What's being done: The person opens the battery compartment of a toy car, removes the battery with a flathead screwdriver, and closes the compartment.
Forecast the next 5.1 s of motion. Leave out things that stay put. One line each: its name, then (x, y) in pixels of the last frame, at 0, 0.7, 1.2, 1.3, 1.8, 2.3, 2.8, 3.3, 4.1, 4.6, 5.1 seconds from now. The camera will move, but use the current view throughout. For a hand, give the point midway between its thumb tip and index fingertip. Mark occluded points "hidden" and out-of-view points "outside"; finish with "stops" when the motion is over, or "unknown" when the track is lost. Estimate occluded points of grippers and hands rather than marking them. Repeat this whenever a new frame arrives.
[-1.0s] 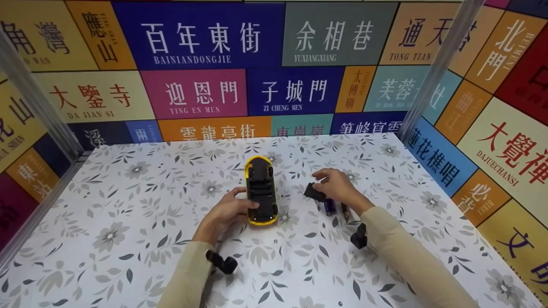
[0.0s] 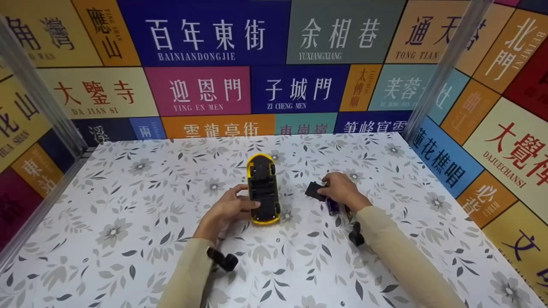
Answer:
black battery cover: (316, 191) (314, 188) (304, 176) (300, 175) (281, 173) (264, 185) (263, 187) stops
right hand: (325, 182) (322, 179) (312, 167) (310, 166) (293, 162) (274, 171) stops

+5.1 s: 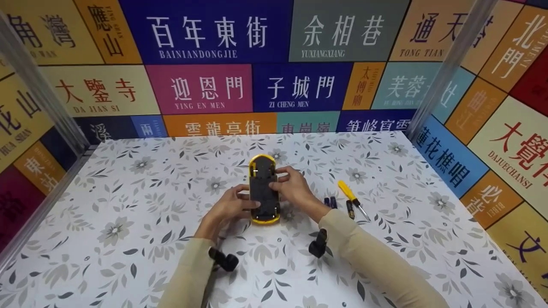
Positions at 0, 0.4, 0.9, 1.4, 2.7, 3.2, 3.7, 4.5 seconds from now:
left hand: (263, 193) (262, 186) (260, 187) (259, 186) (258, 177) stops

